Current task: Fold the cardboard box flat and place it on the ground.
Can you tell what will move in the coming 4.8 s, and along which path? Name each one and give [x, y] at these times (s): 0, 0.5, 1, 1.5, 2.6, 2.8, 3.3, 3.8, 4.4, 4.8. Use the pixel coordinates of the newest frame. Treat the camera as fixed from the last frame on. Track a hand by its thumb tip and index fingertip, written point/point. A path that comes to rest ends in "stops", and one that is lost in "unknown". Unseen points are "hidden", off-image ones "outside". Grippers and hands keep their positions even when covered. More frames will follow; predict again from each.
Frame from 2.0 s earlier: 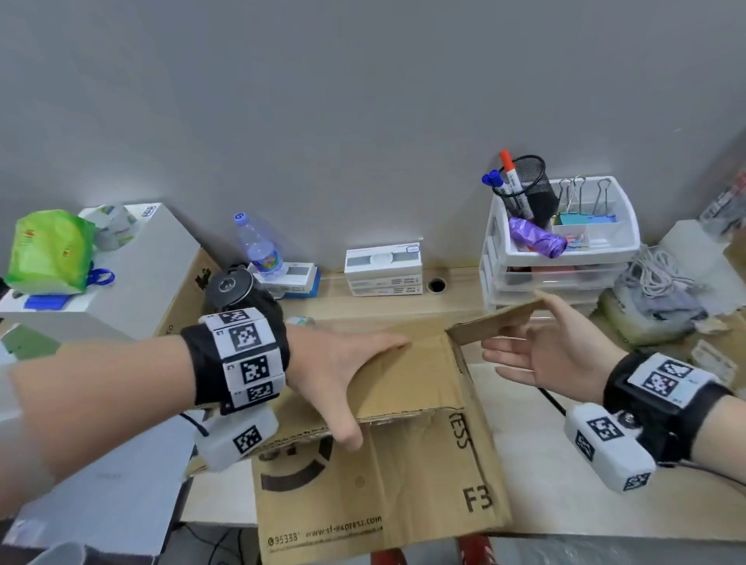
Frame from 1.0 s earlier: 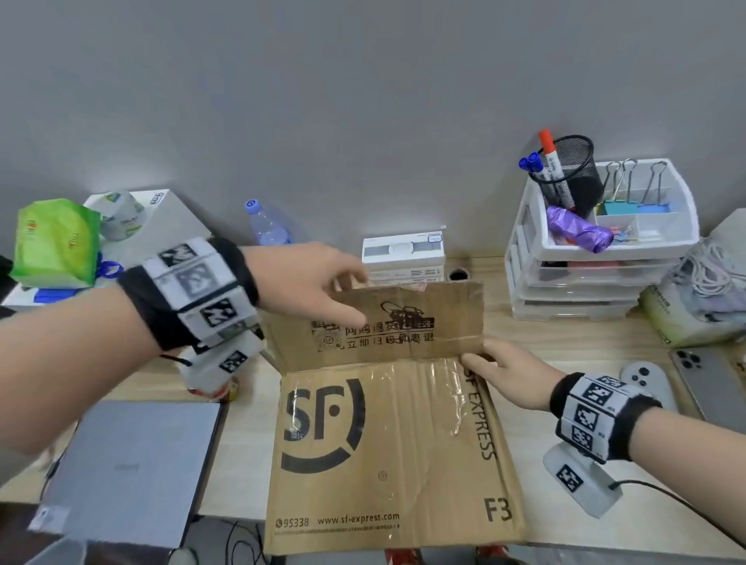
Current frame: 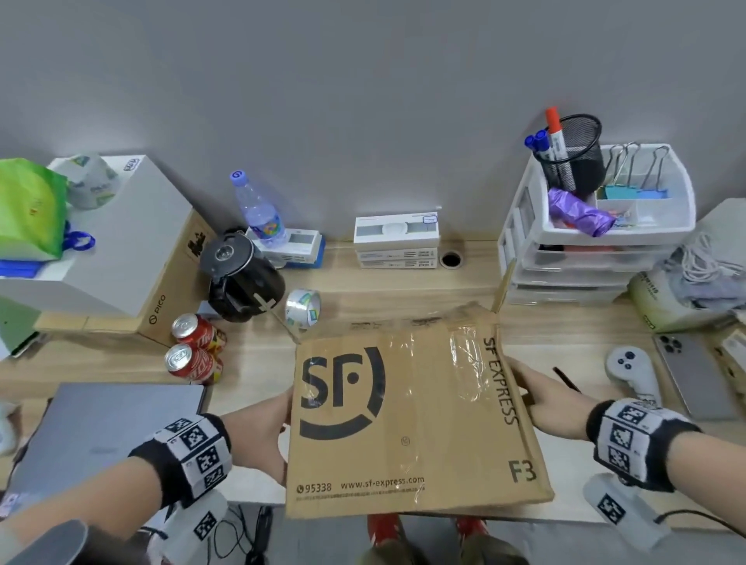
brown SF Express cardboard box: [410, 414] [427, 373] [407, 376] [398, 373] [409, 369] [408, 372] [410, 375] [408, 376] [409, 375] [399, 381]
slim black utility knife: [567, 380] [567, 380] [567, 380] [583, 397] [523, 364] [524, 361] [521, 369] [528, 382] [545, 417] [558, 400]
left hand: [297, 488]/[321, 399] [303, 302]/[331, 346] [348, 339]/[334, 363] [334, 336]/[319, 341] [418, 346]/[389, 279] [413, 345]/[388, 280] [413, 346]/[386, 282] [413, 346]/[385, 283] [412, 345]/[384, 283] [398, 341]/[349, 304]
right hand: [507, 417]/[483, 356] [532, 324]/[515, 350] [499, 340]/[480, 371] [596, 396]/[595, 387] [542, 379]/[545, 390] [546, 377]/[548, 389] [544, 383]/[549, 398] [551, 396]/[560, 410] [572, 435]/[581, 451] [548, 435]/[568, 437]

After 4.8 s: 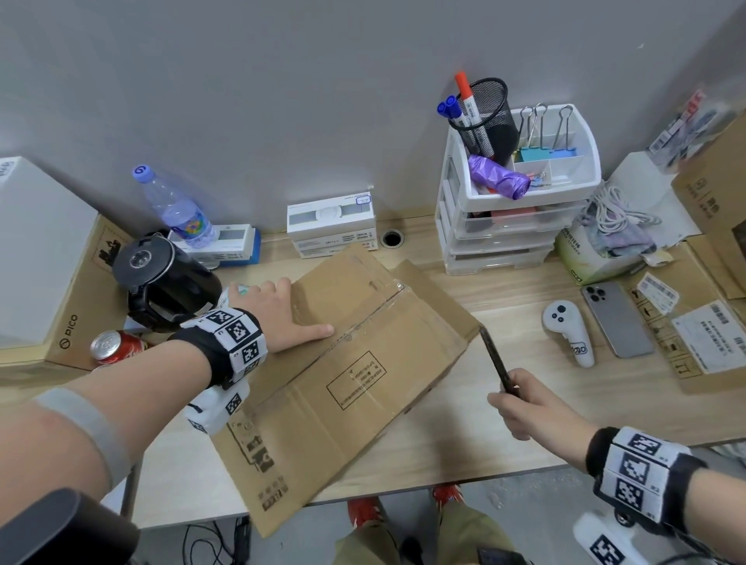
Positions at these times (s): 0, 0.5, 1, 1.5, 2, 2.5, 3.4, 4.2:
brown SF Express cardboard box: [344, 367] [348, 369] [389, 358] [404, 376] [461, 392] [374, 391] [360, 385] [359, 386]
slim black utility knife: [498, 361] [450, 352] [515, 311] [560, 301] [603, 296] [495, 290] [470, 343] [465, 343]
left hand: [336, 327]/[284, 297] [327, 324]/[273, 341] [320, 361]/[283, 275] [326, 345]/[286, 359] [363, 408]/[337, 425] [298, 413]/[275, 422] [381, 372]/[360, 284] [381, 370]/[359, 283]
right hand: [489, 395]/[507, 394] [415, 414]/[444, 389] [466, 344]/[510, 351] [503, 325]/[540, 332] [548, 316]/[580, 330] [461, 320]/[479, 318] [488, 349]/[483, 368] [481, 351]/[476, 368]

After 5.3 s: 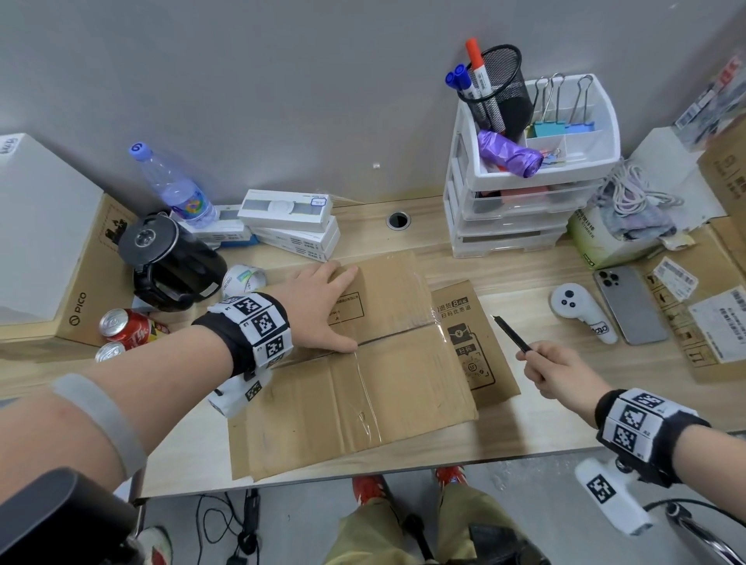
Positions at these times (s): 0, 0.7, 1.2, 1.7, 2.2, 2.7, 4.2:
brown SF Express cardboard box: [359, 363] [354, 361] [336, 364] [339, 362] [363, 355] stops
slim black utility knife: [514, 337] [401, 311] [193, 388] [230, 373] [326, 350] [337, 341] [504, 285]
left hand: [358, 344]/[355, 264] [247, 323]/[246, 295] [255, 333]/[237, 288] [258, 332]/[244, 291] [267, 331]/[254, 290] stops
right hand: [530, 359]/[519, 364] [436, 318]/[439, 331] [279, 370]/[280, 370] [310, 354]/[324, 362] [384, 340]/[389, 347] [388, 327]/[404, 336] [529, 289]/[523, 294]

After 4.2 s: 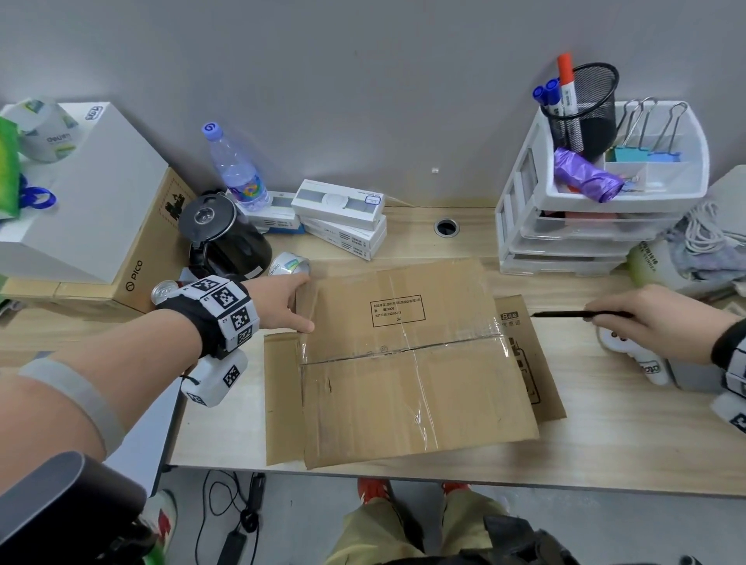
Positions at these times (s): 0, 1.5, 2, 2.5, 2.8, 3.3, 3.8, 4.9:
brown SF Express cardboard box: [410, 361] [417, 344] [411, 337] [410, 339] [410, 341] [399, 332] [414, 375] [415, 346]
slim black utility knife: [579, 315] [561, 326] stops
left hand: [315, 327]/[308, 280] [335, 338]/[319, 348] [370, 392]/[355, 323] [369, 409]/[360, 325] [363, 379]/[340, 336] [382, 308]/[377, 308] [352, 322]/[337, 286] [326, 199]/[307, 225]
right hand: [592, 319]/[582, 323] [488, 356]/[503, 322] [451, 400]/[448, 318] [452, 408]/[447, 339] [454, 413]/[441, 334] [486, 399]/[486, 375] [484, 513]/[475, 478] [483, 481]/[477, 446]

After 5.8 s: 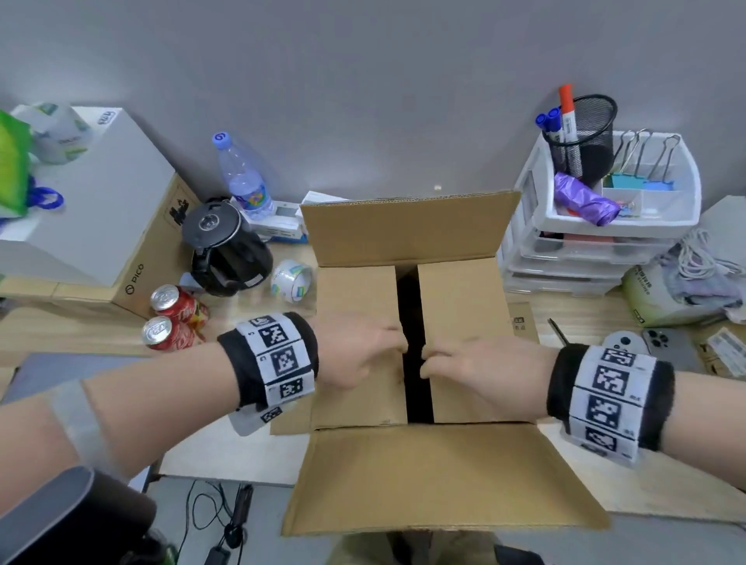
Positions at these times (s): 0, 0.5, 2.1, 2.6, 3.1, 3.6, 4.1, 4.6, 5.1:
brown SF Express cardboard box: [417, 361] [417, 358] [405, 290] [430, 386] [414, 350] [414, 346] [417, 346] [415, 355] [406, 375]
left hand: [363, 355]/[397, 348] [370, 375]/[395, 363] [99, 283]/[136, 257] [242, 289]/[258, 279] [268, 280]/[262, 273] [287, 336]/[287, 330] [282, 340]/[283, 327] [283, 328]/[272, 319] [282, 319]/[279, 330]
right hand: [482, 382]/[427, 378] [478, 358]/[442, 358] [599, 147]/[620, 99] [459, 245]/[484, 207] [456, 242]/[484, 218] [459, 247]/[482, 218] [544, 318]/[580, 301] [526, 346]/[542, 328] [524, 361]/[530, 336]

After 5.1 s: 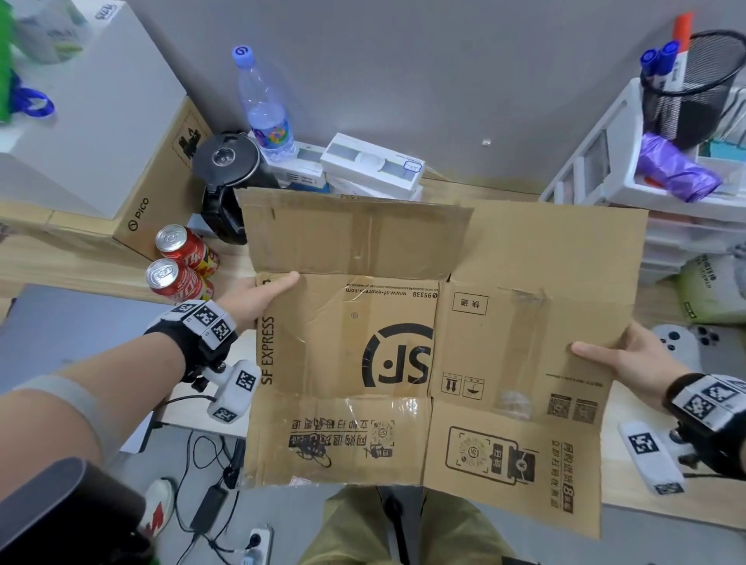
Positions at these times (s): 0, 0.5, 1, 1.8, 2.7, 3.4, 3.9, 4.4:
brown SF Express cardboard box: [436, 350] [429, 365] [436, 370] [324, 419] outside outside outside outside
left hand: [303, 274]/[297, 286] [286, 255]/[273, 277] [292, 275]/[288, 302] [115, 425]/[163, 421] outside outside outside outside
right hand: [581, 350]/[576, 321] [559, 356]/[560, 332] [565, 360]/[563, 337] [422, 318]/[421, 324] outside/[127, 541] outside outside outside

